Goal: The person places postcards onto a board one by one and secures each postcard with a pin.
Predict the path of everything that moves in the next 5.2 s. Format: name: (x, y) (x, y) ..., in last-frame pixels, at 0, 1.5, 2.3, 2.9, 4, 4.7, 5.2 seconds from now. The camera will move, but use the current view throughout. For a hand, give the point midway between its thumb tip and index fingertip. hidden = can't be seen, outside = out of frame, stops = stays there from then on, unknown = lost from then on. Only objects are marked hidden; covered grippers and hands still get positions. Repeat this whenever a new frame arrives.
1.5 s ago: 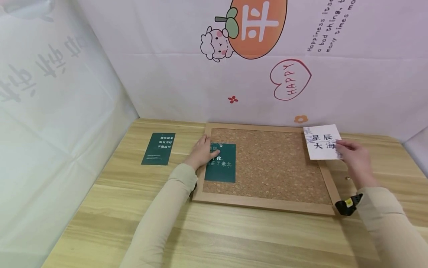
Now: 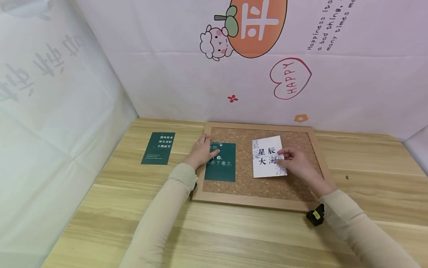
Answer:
white postcard with large Chinese characters: (269, 156) (259, 162) stops
right hand: (281, 158) (271, 165) (270, 163) (270, 164) (266, 162) (262, 165) (262, 165)

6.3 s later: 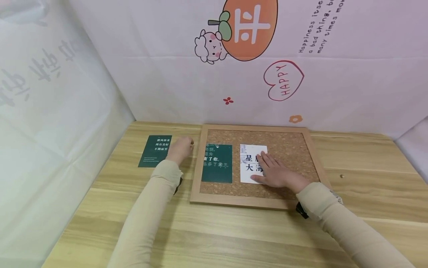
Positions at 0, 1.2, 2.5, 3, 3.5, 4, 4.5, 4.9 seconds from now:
left hand: (197, 146) (198, 150) (243, 135) (258, 142) stops

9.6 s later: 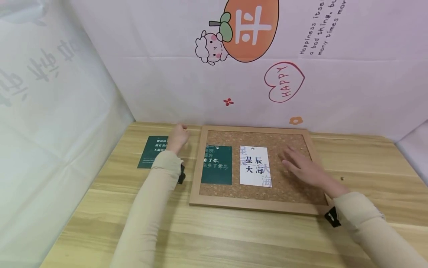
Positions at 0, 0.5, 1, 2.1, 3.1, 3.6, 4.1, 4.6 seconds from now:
green postcard with three lines of white text: (154, 152) (154, 152) (154, 152) (156, 152) (160, 149) (166, 142) (189, 137) (225, 141)
left hand: (192, 130) (165, 138) (159, 143) (157, 146) (161, 140) (166, 131) (186, 125) (220, 127)
right hand: (287, 154) (307, 156) (311, 158) unknown

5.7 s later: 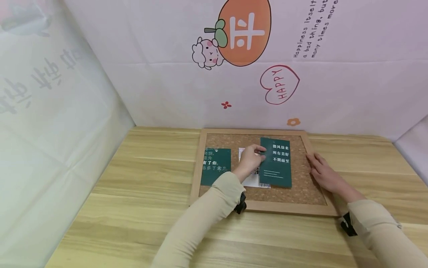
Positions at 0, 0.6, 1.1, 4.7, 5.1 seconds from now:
green postcard with three lines of white text: (276, 162) (284, 168) (288, 168) (293, 170) (293, 170)
left hand: (270, 153) (282, 163) (286, 166) (293, 173) (293, 171)

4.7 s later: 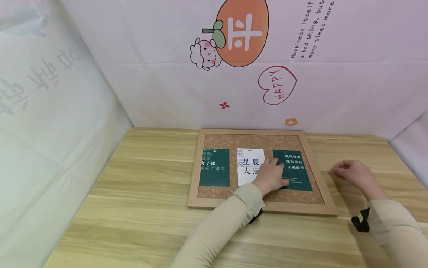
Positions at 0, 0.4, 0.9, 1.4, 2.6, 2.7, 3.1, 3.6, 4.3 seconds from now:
small metal thumbtack: hidden (325, 163) (305, 149) (294, 150) (285, 152) stops

